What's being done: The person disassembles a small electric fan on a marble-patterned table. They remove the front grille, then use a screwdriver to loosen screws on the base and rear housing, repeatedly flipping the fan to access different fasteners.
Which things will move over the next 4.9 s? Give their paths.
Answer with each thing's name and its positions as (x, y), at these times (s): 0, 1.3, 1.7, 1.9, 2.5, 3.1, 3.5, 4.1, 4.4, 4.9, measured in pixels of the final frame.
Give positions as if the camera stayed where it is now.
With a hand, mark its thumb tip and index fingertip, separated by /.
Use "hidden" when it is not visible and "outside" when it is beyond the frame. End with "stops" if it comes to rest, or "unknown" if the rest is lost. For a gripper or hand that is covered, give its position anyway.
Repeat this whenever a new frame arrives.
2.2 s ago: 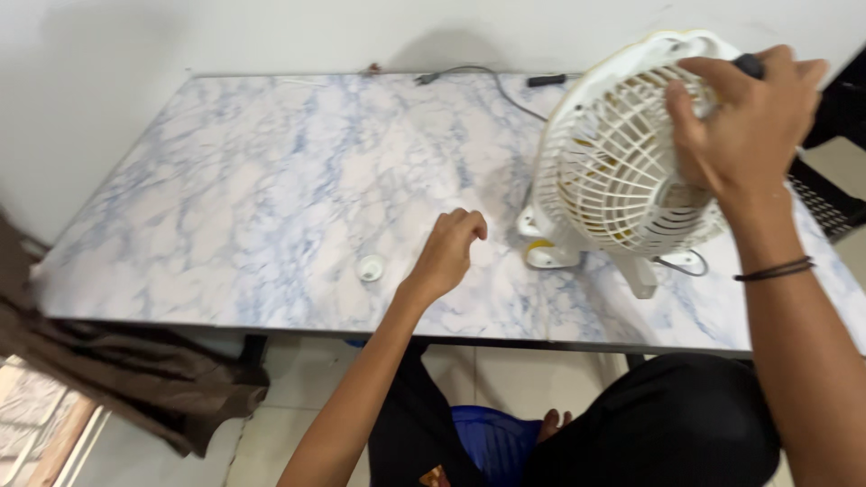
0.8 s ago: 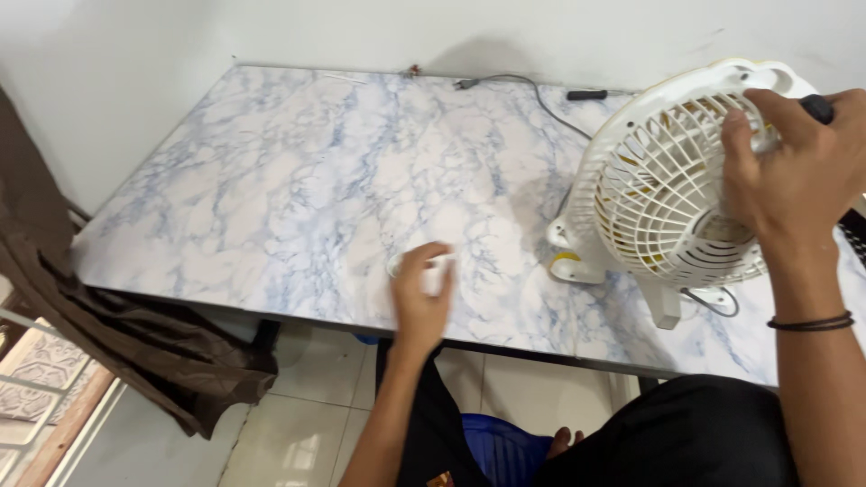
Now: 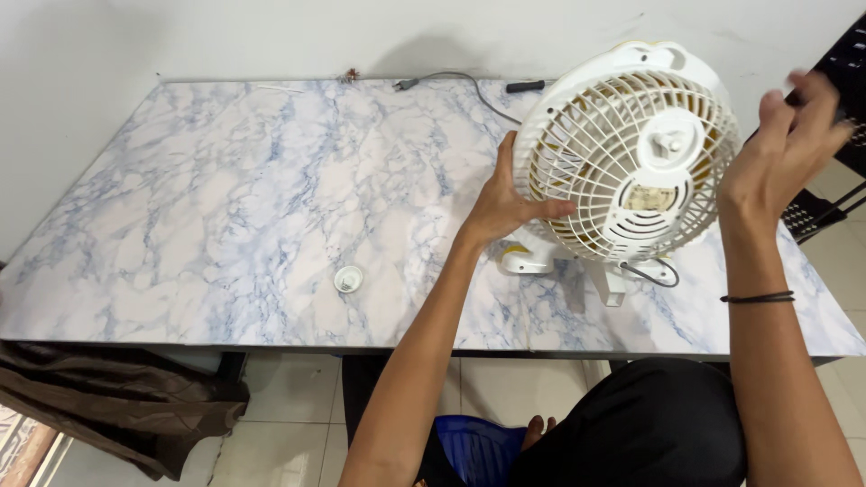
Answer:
white electric fan: (622, 173) (520, 238) (505, 240) (505, 229) (502, 240) (509, 231) stops
black-handled screwdriver: (796, 99) hidden (548, 181) (473, 268) (465, 284) (454, 279) (459, 271) (464, 283) stops
left hand: (572, 212)/(518, 128) (487, 292)/(454, 234) (449, 282)/(426, 243) (467, 331)/(444, 276) (472, 339)/(460, 295) (458, 312)/(453, 291) (463, 303)/(457, 278) (460, 304)/(464, 288) (459, 304)/(463, 294) (469, 306)/(463, 289)
right hand: (772, 107)/(785, 87) (607, 138)/(614, 109) (542, 189)/(530, 176) (471, 275)/(467, 251) (460, 302)/(459, 277) (435, 284)/(455, 272) (444, 272)/(451, 257) (459, 299)/(463, 269) (446, 289)/(459, 267) (457, 296)/(463, 277)

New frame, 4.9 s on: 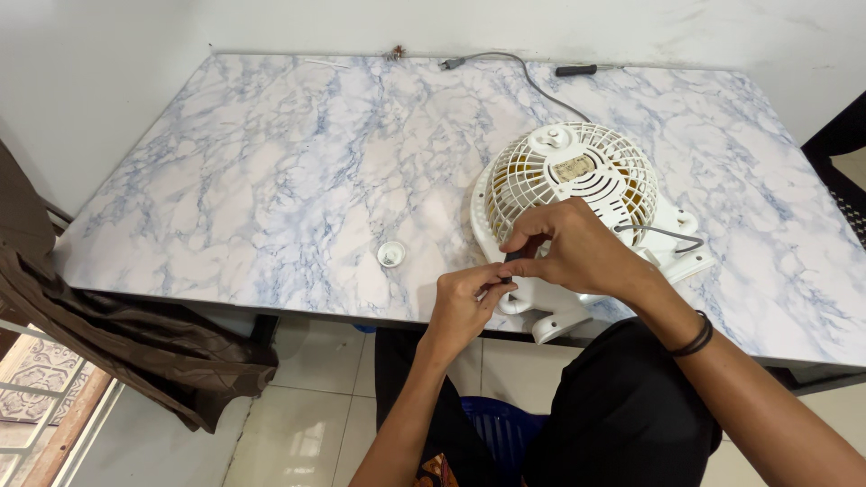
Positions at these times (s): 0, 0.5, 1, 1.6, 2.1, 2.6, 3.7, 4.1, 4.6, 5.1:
white electric fan: (568, 200) (568, 200) (572, 205) (539, 185) (514, 185) (511, 186) stops
black-handled screwdriver: (510, 264) (509, 269) (520, 263) (542, 250) (519, 273) (519, 276) (520, 272) (521, 270) (522, 271) (514, 272)
left hand: (513, 285)/(507, 269) (495, 283)/(498, 270) (484, 203)/(479, 215) (457, 194)/(466, 214) (431, 209)/(441, 219) stops
right hand: (507, 272)/(513, 254) (521, 268)/(498, 259) (513, 259)/(515, 237) (524, 249)/(531, 237) (509, 258)/(533, 255) (510, 272)/(516, 264) (504, 269)/(529, 263) (537, 273)/(527, 268) (512, 260)/(543, 253) (523, 274)/(522, 264)

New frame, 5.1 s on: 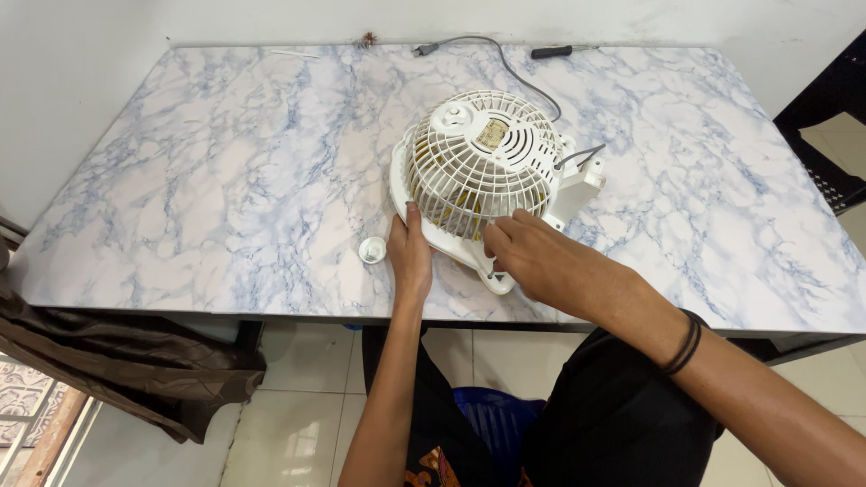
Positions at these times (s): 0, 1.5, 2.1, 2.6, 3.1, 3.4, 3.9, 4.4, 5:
black-handled screwdriver: (494, 264) (505, 258) (501, 260) (504, 263) (502, 259) (508, 249) stops
right hand: (503, 266)/(501, 256) (527, 270)/(494, 250) (496, 256)/(508, 244) (510, 271)/(489, 257) (506, 256)/(513, 245) (539, 284)/(496, 261) (485, 262)/(507, 239) (531, 250)/(490, 228) (502, 245)/(488, 218)

